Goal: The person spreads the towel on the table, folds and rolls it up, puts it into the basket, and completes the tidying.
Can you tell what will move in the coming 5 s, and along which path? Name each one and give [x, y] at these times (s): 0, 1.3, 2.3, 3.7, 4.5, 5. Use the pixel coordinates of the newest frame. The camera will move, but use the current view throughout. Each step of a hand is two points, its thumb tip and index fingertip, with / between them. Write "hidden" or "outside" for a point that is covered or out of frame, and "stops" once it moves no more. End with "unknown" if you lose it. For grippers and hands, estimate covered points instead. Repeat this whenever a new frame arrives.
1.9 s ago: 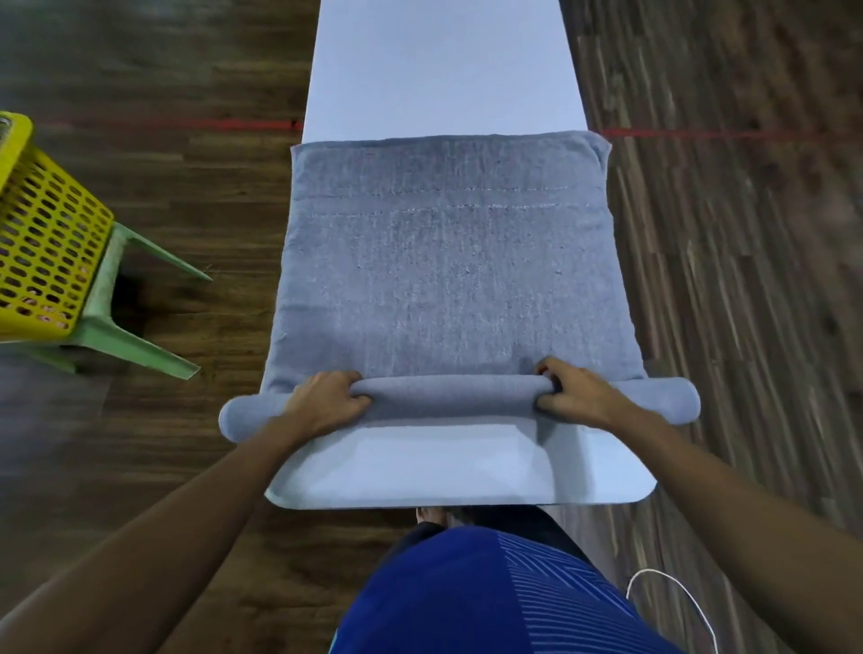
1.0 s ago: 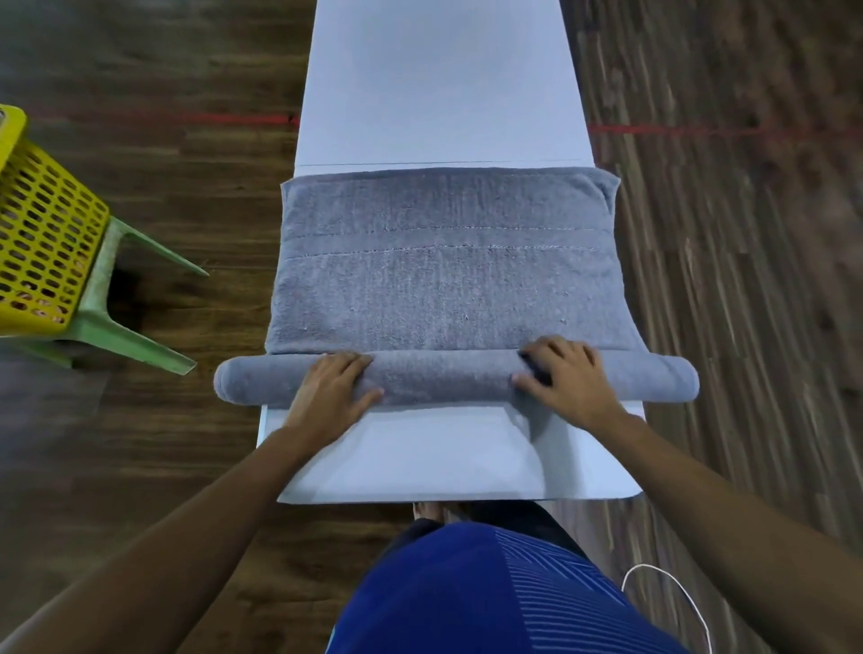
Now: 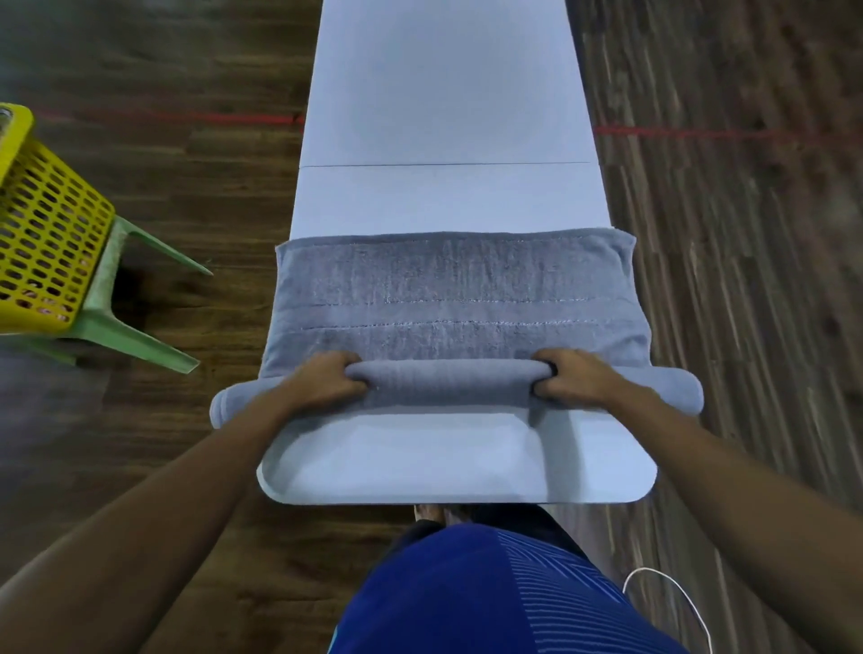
gray towel: [452, 344] [448, 341] [445, 285] [427, 319] outside outside
left hand: [363, 385]/[361, 384] [359, 341]/[356, 338] [357, 307]/[337, 293] [362, 400]/[337, 371] outside outside
right hand: [539, 391]/[531, 371] [533, 346]/[531, 326] [529, 289]/[542, 275] [419, 331]/[443, 312] outside outside

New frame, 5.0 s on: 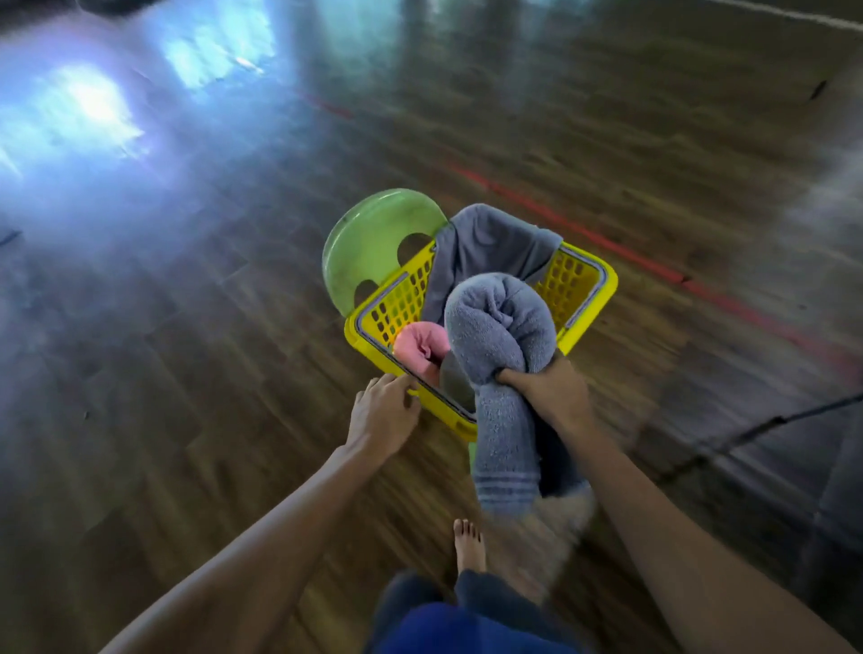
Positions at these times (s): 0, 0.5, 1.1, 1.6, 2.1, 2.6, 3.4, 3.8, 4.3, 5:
gray towel: [506, 378] [454, 333] [491, 349] [504, 323] stops
gray towel: [488, 245] [488, 245] [488, 245] [488, 245] [488, 245] [488, 245] [480, 241] [483, 236] [496, 210] [529, 182]
left hand: [413, 398]/[417, 386] [394, 321]/[396, 293] [392, 329]/[403, 303] [440, 306]/[447, 303] [629, 294]/[632, 295] [655, 258]/[658, 259] [550, 256]/[547, 258] [550, 239]/[552, 242] [553, 186]/[554, 190] [543, 92]/[559, 91]
right hand: [494, 371]/[522, 359] [441, 325]/[474, 321] [487, 336]/[510, 363] [508, 325]/[512, 326] [688, 308]/[685, 303] [695, 254]/[689, 251] [571, 238]/[554, 241] [570, 235]/[551, 240] [561, 181]/[560, 183] [552, 110]/[543, 111]

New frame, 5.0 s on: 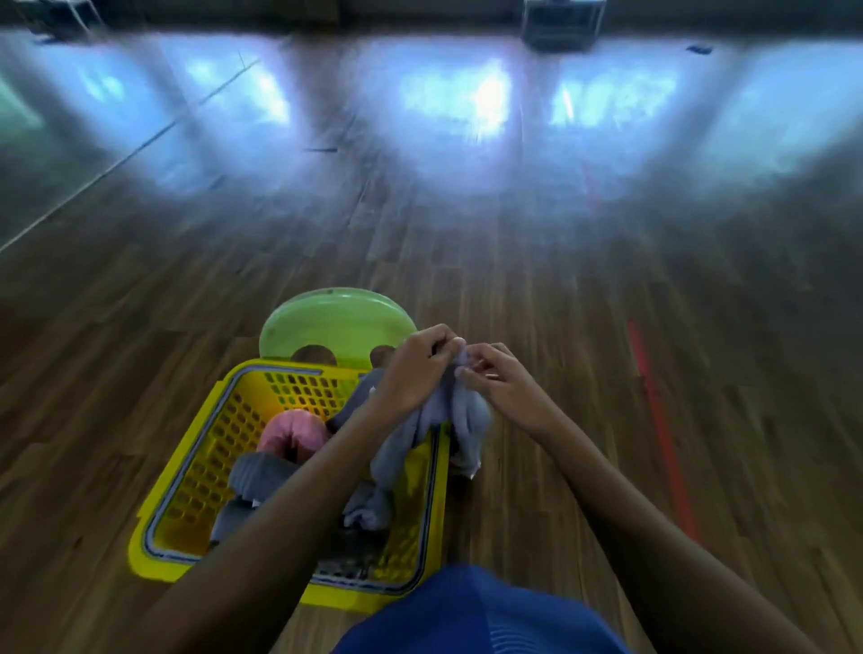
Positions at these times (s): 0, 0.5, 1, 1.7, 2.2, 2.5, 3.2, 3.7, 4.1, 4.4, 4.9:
gray towel: [431, 411] [447, 398] [438, 394] [439, 391] [441, 389] [461, 373] [477, 375] [466, 378] [482, 364] [484, 388] [492, 378]
left hand: [456, 342]/[456, 358] [414, 356]/[398, 377] [437, 356]/[403, 366] [461, 294]/[467, 306] [482, 287]/[460, 306] [454, 311]/[453, 327] [472, 292]/[475, 308] [460, 283]/[467, 295] [453, 298]/[444, 320] [471, 286]/[472, 306] [469, 284]/[473, 302]
right hand: [461, 369]/[457, 362] [508, 343]/[510, 358] [479, 324]/[476, 337] [456, 307]/[457, 318] [480, 282]/[473, 283] [551, 252]/[543, 257] [554, 257]/[539, 265] [491, 277]/[489, 296] [545, 258]/[534, 278] [477, 286]/[472, 299] [514, 269]/[508, 284]

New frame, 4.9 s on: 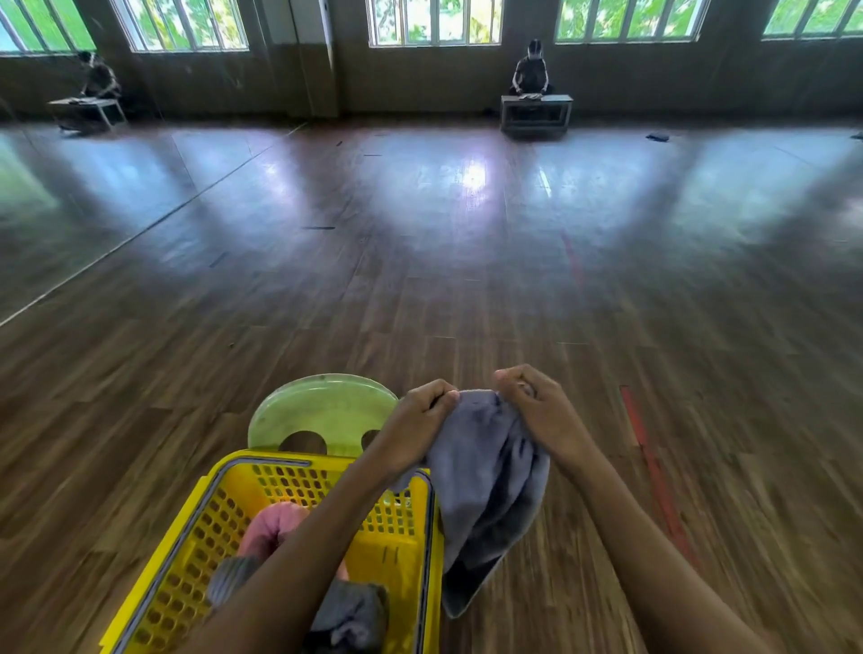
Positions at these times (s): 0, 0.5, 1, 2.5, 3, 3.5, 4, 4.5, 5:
gray towel: [483, 479] [517, 470] [583, 496] hidden hidden hidden hidden hidden hidden
left hand: [456, 392]/[460, 411] [483, 391]/[481, 411] [562, 414]/[544, 435] unknown
right hand: [497, 377]/[493, 391] [528, 377]/[519, 376] [666, 406]/[656, 424] unknown

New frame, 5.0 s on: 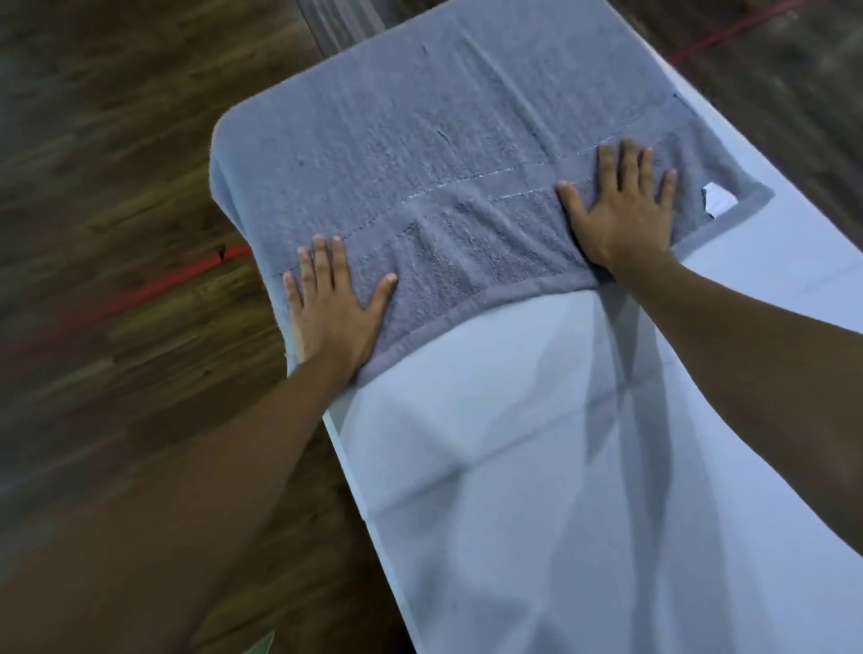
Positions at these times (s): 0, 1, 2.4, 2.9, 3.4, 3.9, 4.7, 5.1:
gray towel: [458, 148] outside outside outside outside outside outside outside
left hand: [387, 278]/[330, 240] outside outside outside outside outside outside outside
right hand: [565, 183]/[610, 147] outside outside outside outside outside outside outside

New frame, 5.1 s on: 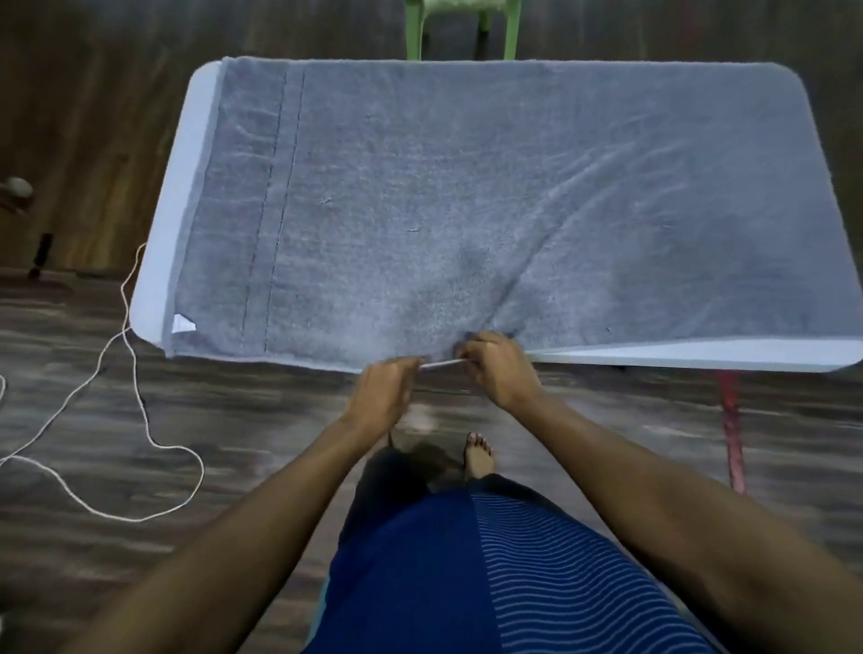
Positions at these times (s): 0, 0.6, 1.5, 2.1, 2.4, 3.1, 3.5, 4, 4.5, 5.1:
gray towel: [499, 209] [497, 209] [548, 209] [543, 226] [542, 222] [413, 213] stops
left hand: [409, 372]/[424, 361] [519, 352]/[525, 346] [664, 368]/[659, 373] [720, 389]/[729, 359] [766, 377]/[766, 375] [678, 347]/[672, 337] [404, 372]/[406, 365] [84, 383]/[99, 372] outside [6, 155]/[29, 165]
right hand: [466, 365]/[457, 358] [531, 353]/[533, 358] [673, 372]/[665, 367] [772, 377]/[753, 373] [821, 375]/[806, 366] [763, 343]/[741, 337] [493, 336]/[474, 344] [177, 343]/[163, 347] [77, 249]/[53, 245] [51, 199]/[52, 194]

